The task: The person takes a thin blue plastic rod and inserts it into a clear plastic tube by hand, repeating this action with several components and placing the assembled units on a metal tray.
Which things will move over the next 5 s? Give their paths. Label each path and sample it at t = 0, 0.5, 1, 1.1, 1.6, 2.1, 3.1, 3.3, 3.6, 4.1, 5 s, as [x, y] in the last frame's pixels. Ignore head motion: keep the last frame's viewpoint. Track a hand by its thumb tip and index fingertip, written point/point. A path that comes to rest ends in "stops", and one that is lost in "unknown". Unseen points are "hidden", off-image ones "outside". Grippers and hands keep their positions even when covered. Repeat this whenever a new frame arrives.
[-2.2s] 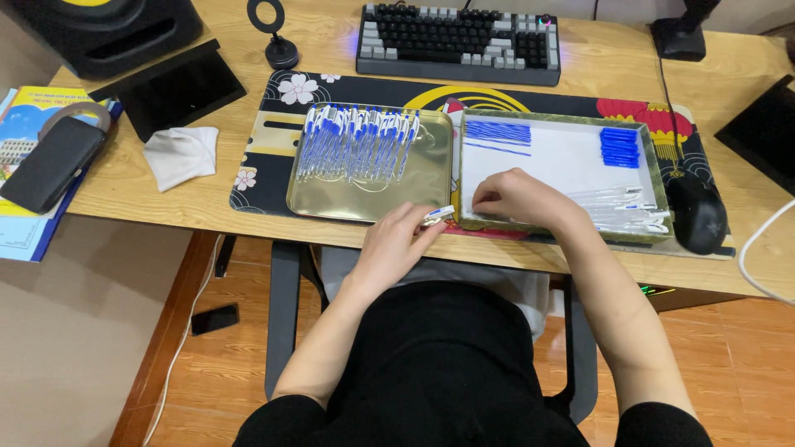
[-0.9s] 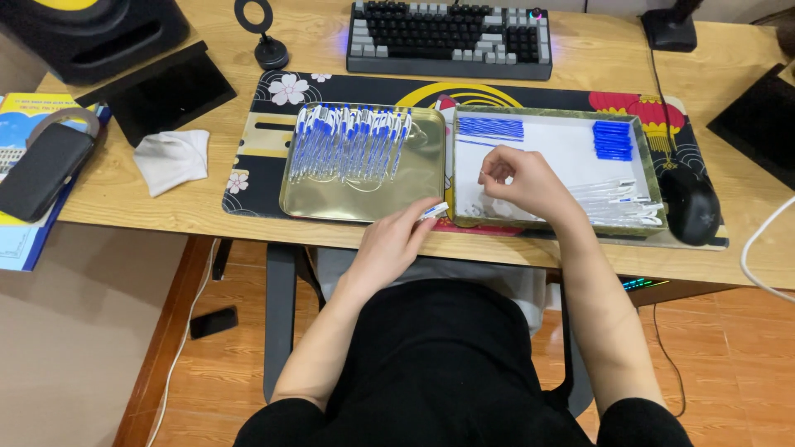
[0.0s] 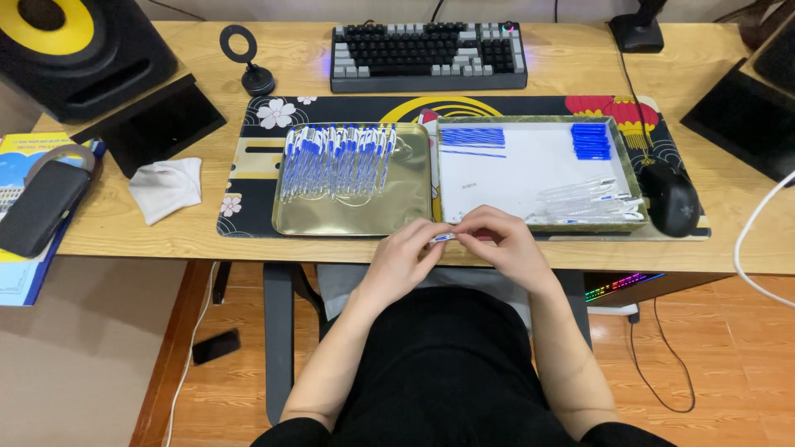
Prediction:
clear pen barrel with white and blue clip: [440, 238] [437, 234] [436, 236] [437, 236] [426, 222] [426, 222] [427, 225] [427, 222] [425, 222] [423, 224] [398, 218]
left hand: [444, 244]/[454, 231] [436, 241]/[448, 227] [435, 240]/[448, 228] [436, 240]/[448, 228] [424, 233]/[436, 209] [425, 235]/[435, 212] [426, 235]/[433, 212] [426, 233]/[434, 211] [423, 232]/[432, 210] [422, 235]/[430, 213] [407, 228]/[411, 206]
right hand: [456, 239]/[451, 230] [458, 234]/[454, 227] [452, 237]/[451, 229] [449, 237]/[450, 228] [478, 168]/[478, 159] [480, 147]/[480, 142] [648, 134]/[652, 150] [662, 166]/[654, 158] [658, 166]/[653, 158] [547, 140]/[544, 134] [505, 160]/[509, 154]

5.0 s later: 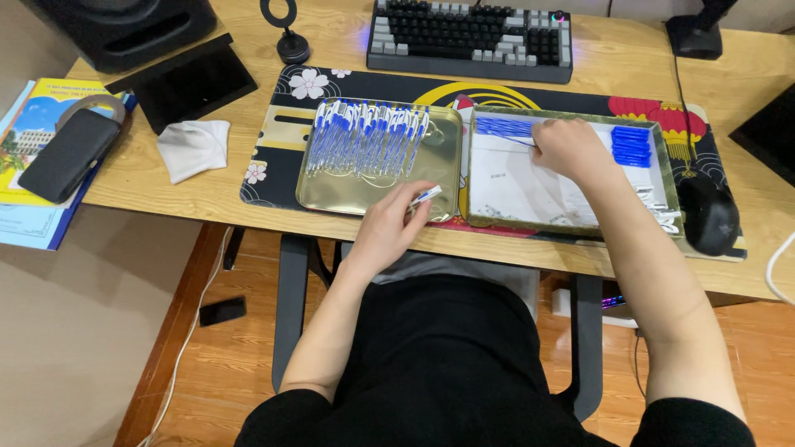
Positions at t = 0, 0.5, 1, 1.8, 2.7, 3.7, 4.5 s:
clear pen barrel with white and blue clip: [425, 196] [425, 207] [443, 208] [470, 219] [473, 217] [469, 220] [470, 224]
thin blue ink refill rod: [509, 139] [459, 217] [489, 219] [543, 187] [529, 194] [518, 200] hidden
left hand: [432, 207]/[439, 186] [444, 218]/[445, 204] [463, 218]/[464, 211] [474, 224]/[487, 207] [476, 223]/[490, 205] [475, 229]/[480, 213] [472, 229]/[484, 213]
right hand: [537, 151]/[541, 146] [488, 236]/[485, 228] [524, 232]/[514, 225] [527, 196]/[529, 187] [512, 202]/[535, 184] [522, 200]/[554, 183] [581, 164]/[585, 153]

